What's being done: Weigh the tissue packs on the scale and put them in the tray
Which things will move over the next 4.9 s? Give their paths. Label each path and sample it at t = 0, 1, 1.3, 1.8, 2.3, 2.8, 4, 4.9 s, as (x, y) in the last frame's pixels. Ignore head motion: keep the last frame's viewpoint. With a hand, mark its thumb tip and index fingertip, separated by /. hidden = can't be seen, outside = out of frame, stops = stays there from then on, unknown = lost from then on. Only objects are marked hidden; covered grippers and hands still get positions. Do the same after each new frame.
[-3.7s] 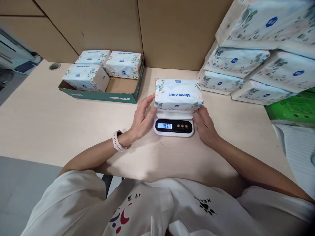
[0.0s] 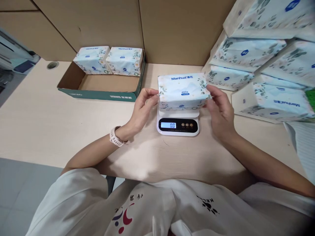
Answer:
floral Manhua tissue pack: (183, 91) (184, 91) (184, 91) (184, 91) (184, 91) (184, 91) (237, 85) (227, 97)
left hand: (157, 96)/(155, 96) (146, 95)/(149, 99) (147, 96)/(149, 99) (148, 96)/(149, 99) (149, 98)/(149, 99) (152, 103)/(150, 100) (209, 112)/(208, 90) (92, 41)/(63, 24)
right hand: (207, 101)/(205, 88) (218, 93)/(207, 97) (216, 94)/(207, 97) (209, 96)/(204, 97) (209, 97)/(204, 98) (208, 97)/(204, 98) (243, 111)/(265, 84) (214, 95)/(218, 60)

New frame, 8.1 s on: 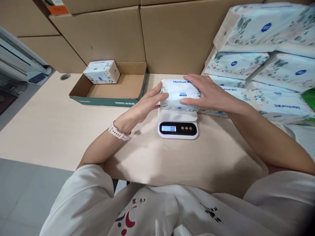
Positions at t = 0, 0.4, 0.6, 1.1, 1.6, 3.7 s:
floral Manhua tissue pack: (181, 94) (183, 94) (183, 94) (183, 94) (183, 94) (249, 77)
left hand: (170, 93)/(167, 79) (119, 61)/(123, 46) (98, 57)/(104, 36) (105, 63)/(111, 44) (111, 62)/(117, 47) (225, 93)/(235, 83)
right hand: (178, 104)/(181, 81) (236, 113)/(218, 113) (229, 122)/(212, 123) (225, 121)/(208, 123) (224, 121)/(207, 124) (258, 104)/(279, 77)

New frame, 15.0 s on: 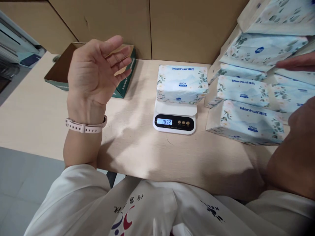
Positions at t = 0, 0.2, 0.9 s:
left hand: (117, 48)/(122, 44) (127, 50)/(137, 52) (156, 82)/(160, 79)

